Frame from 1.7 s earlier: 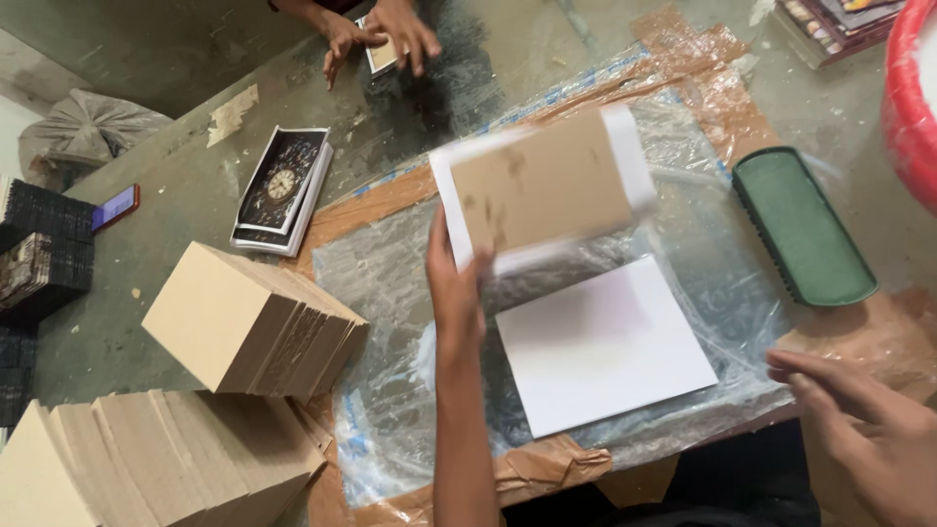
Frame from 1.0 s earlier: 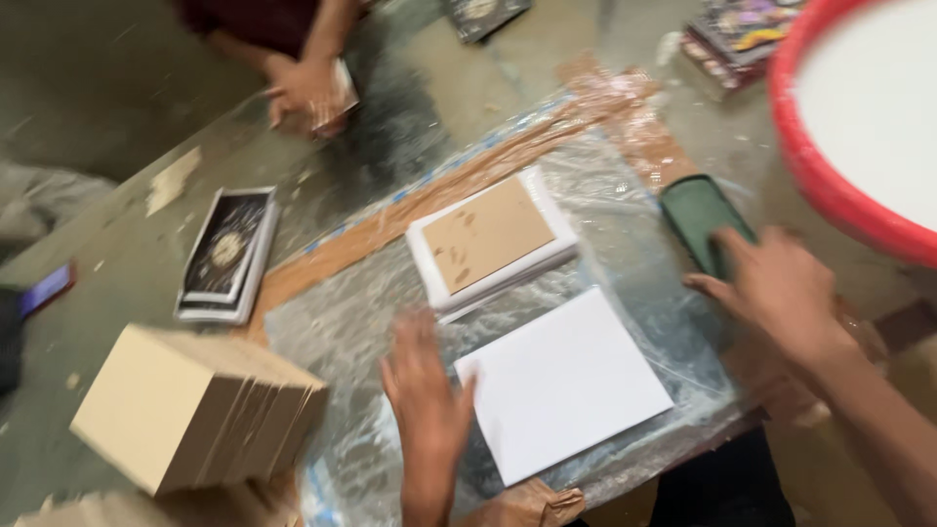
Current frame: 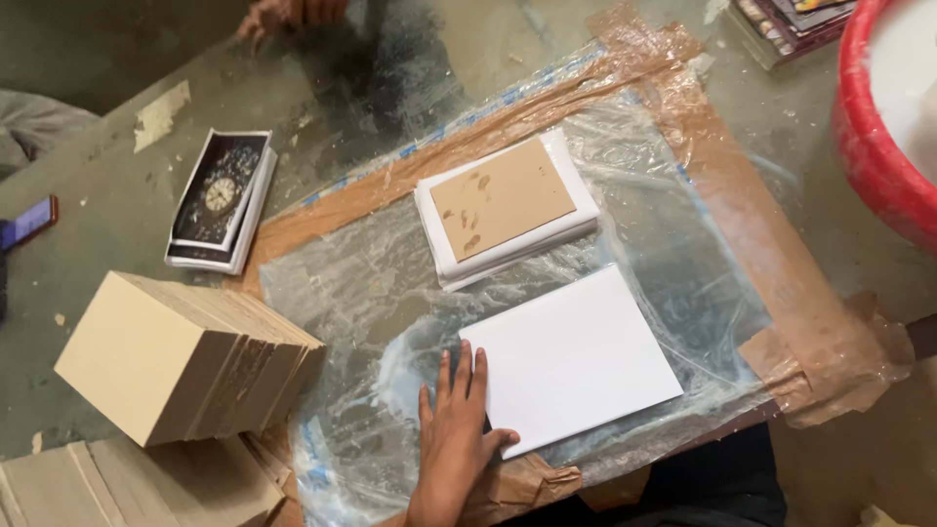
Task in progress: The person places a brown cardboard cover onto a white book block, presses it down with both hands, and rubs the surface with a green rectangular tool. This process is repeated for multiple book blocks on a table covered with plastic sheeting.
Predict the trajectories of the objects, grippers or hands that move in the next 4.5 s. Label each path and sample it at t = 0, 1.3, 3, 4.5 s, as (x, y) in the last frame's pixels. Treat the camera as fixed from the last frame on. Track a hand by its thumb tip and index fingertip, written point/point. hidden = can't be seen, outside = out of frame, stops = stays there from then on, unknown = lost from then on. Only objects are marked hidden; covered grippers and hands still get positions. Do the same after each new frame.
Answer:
green rectangular brush: hidden (547, 356) (725, 293) (725, 293)
brown cardboard cover: (129, 357) (129, 357) (89, 304) (563, 407)
left hand: (515, 442)/(477, 347) (515, 446)/(479, 350) (138, 345)/(132, 348) (511, 414)/(463, 372)
right hand: (809, 197)/(823, 131) (549, 399)/(539, 334) (683, 418)/(688, 378) (592, 427)/(586, 386)

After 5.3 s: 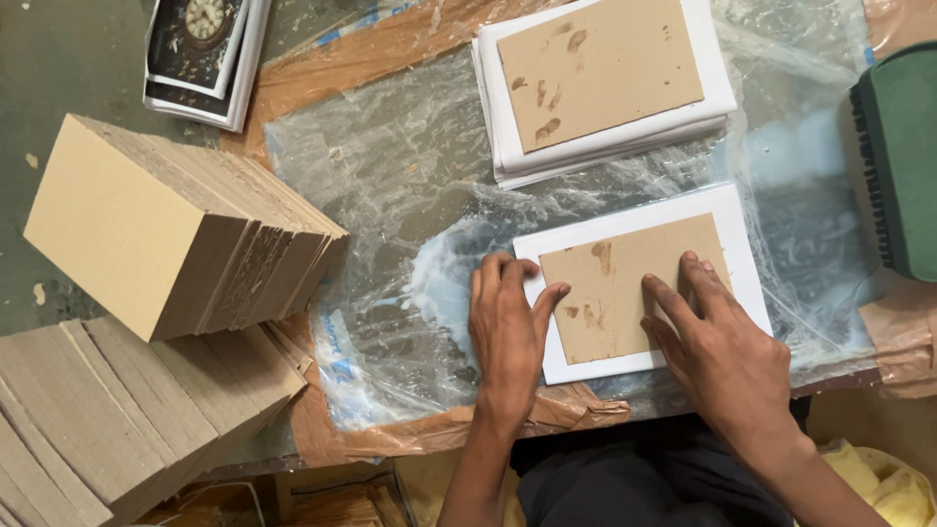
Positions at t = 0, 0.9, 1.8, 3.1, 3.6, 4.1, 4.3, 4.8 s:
brown cardboard cover: (638, 288) (637, 286) (632, 288) (633, 282) (633, 292) (625, 284) (625, 279) (578, 55)
white paper sheet: (641, 285) (641, 285) (641, 285) (634, 284) (626, 296) (627, 284) (632, 278) (580, 57)
left hand: (566, 292)/(528, 270) (563, 287)/(514, 250) (563, 352)/(520, 305) (541, 373)/(547, 358) (569, 390)/(526, 347) (578, 331)/(518, 256) (588, 338)/(526, 268) (521, 95)/(451, 24)
right hand: (652, 322)/(650, 279) (647, 317)/(649, 278) (644, 318)/(644, 279) (645, 314)/(646, 278) (650, 320)/(654, 276) (634, 310)/(643, 269) (636, 302)/(647, 266) (878, 306)/(882, 271)

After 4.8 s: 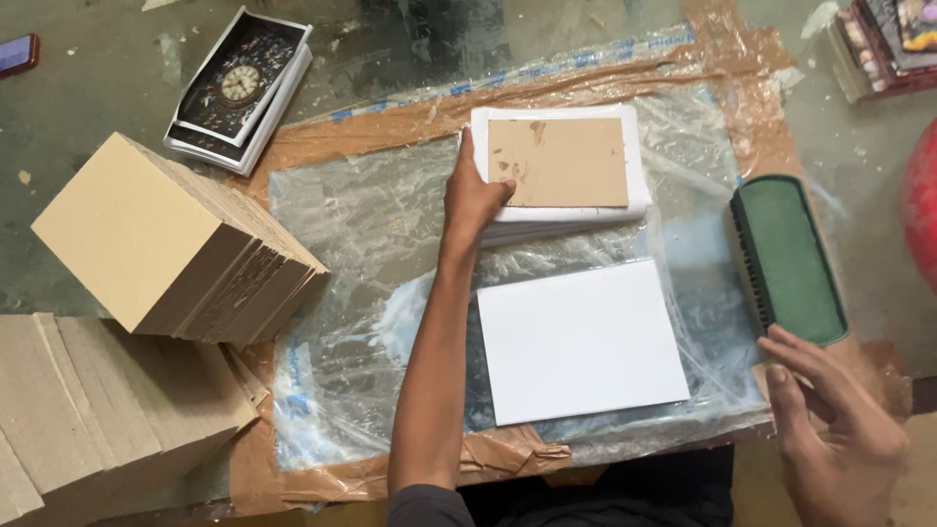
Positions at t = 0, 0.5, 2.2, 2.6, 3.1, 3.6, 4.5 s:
green rectangular brush: (788, 261) (786, 250) (769, 279) stops
brown cardboard cover: (127, 231) (127, 231) (113, 239) (430, 167) (580, 356) stops
left hand: (512, 183)/(464, 125) (520, 381)/(507, 286) (205, 224)/(144, 261) (341, 345)/(345, 303) (527, 430)/(541, 397) (525, 429)/(538, 397) (520, 341)/(479, 313)
right hand: (776, 364)/(776, 338) (757, 297)/(805, 265) (705, 355)/(716, 322) (695, 390)/(687, 341) (642, 376)/(655, 335) (640, 374)/(650, 332) (602, 379)/(597, 341)

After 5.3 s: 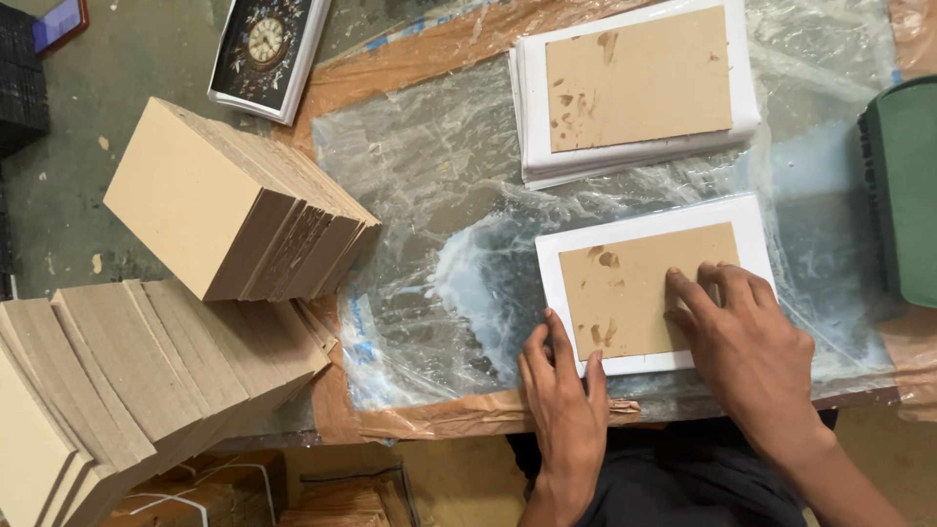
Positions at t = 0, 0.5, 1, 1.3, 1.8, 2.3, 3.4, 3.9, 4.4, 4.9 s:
brown cardboard cover: (651, 291) (654, 291) (654, 289) (654, 290) (652, 289) (651, 292) (647, 292) (636, 285) (633, 55) (619, 69)
white paper sheet: (656, 287) (656, 287) (656, 287) (656, 287) (656, 287) (654, 290) (649, 292) (643, 283) (639, 57) (622, 73)
left hand: (598, 358)/(550, 310) (600, 407)/(555, 354) (602, 403)/(554, 349) (599, 401)/(557, 347) (567, 381)/(571, 354) (568, 386)/(572, 361) (555, 354)/(545, 315) (591, 330)/(548, 267) (561, 141)/(516, 76) (567, 151)/(505, 80)
right hand: (677, 315)/(676, 275) (679, 315)/(677, 277) (677, 314)/(676, 276) (677, 314)/(676, 275) (679, 314)/(677, 277) (682, 315)/(678, 275) (688, 316)/(692, 277) (665, 311)/(674, 276) (821, 312)/(822, 273) (890, 217)/outside

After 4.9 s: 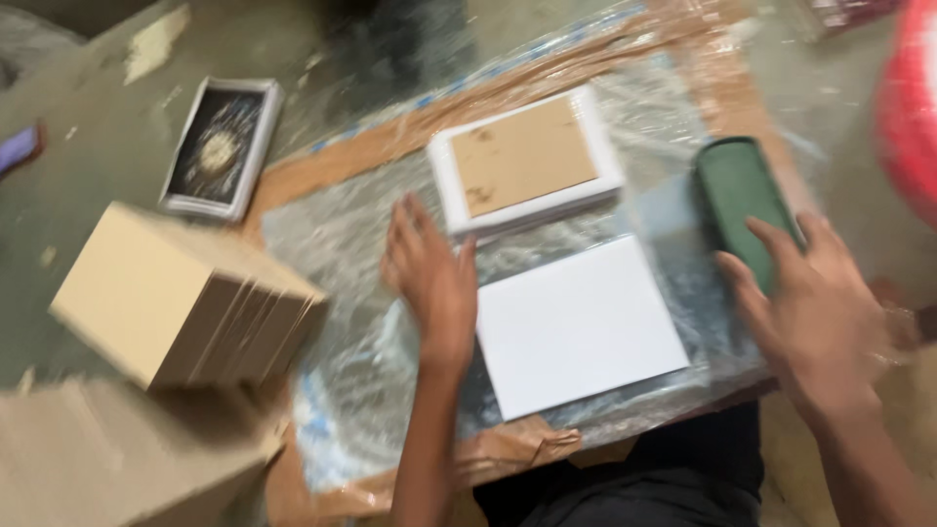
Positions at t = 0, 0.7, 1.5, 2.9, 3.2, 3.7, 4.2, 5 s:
green rectangular brush: (747, 217) (754, 196) (508, 316) (727, 241) stops
brown cardboard cover: (130, 294) (130, 294) (130, 294) (128, 354) (144, 317) (581, 370) (564, 360) (559, 362)
left hand: (479, 251)/(416, 203) (495, 394)/(466, 311) (496, 408)/(466, 326) (211, 309)/(177, 360) (257, 274)/(197, 319) (529, 402)/(537, 378) (517, 436)/(536, 379) (503, 363)/(458, 331)
right hand: (721, 268)/(751, 232) (714, 210)/(761, 185) (514, 369)/(511, 299) (662, 329)/(664, 293) (607, 367)/(594, 331) (657, 359)/(642, 338) (627, 365)/(621, 324) (578, 382)/(561, 339)

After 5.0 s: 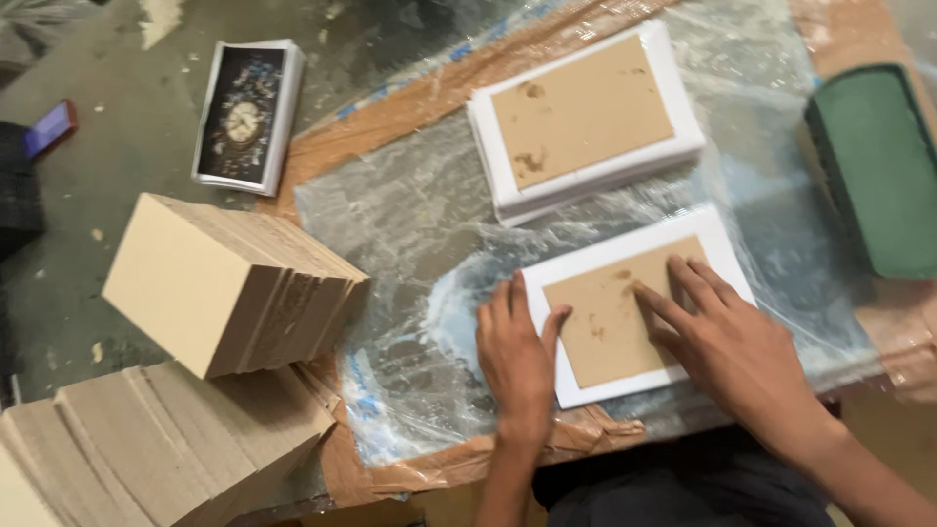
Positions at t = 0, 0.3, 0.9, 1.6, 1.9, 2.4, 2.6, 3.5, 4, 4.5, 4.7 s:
green rectangular brush: (881, 171) (881, 171) (881, 171) (881, 171) (881, 171) (881, 171) (881, 171) (881, 171) (877, 133) (788, 203) (904, 157)
brown cardboard cover: (635, 312) (631, 309) (629, 310) (631, 304) (633, 306) (626, 316) (624, 312) (577, 95) (568, 97) stops
white paper sheet: (640, 307) (640, 307) (640, 307) (634, 298) (636, 300) (632, 310) (633, 306) (578, 96) (570, 101) stops
left hand: (566, 309)/(516, 274) (559, 309)/(513, 282) (563, 337)/(523, 312) (574, 409)/(571, 365) (555, 387)/(563, 372) (561, 383)/(543, 346) (574, 344)/(514, 254) (531, 137)/(460, 100) (566, 366)/(537, 272) (554, 381)/(524, 287) (556, 385)/(528, 292)
right hand: (657, 335)/(640, 285) (652, 333)/(635, 284) (650, 333)/(636, 286) (650, 328)/(639, 286) (651, 329)/(638, 286) (655, 336)/(647, 289) (651, 332)/(643, 285) (790, 301)/(789, 253) (852, 183)/(921, 125) (793, 272)/(813, 218) (881, 218)/(926, 163)

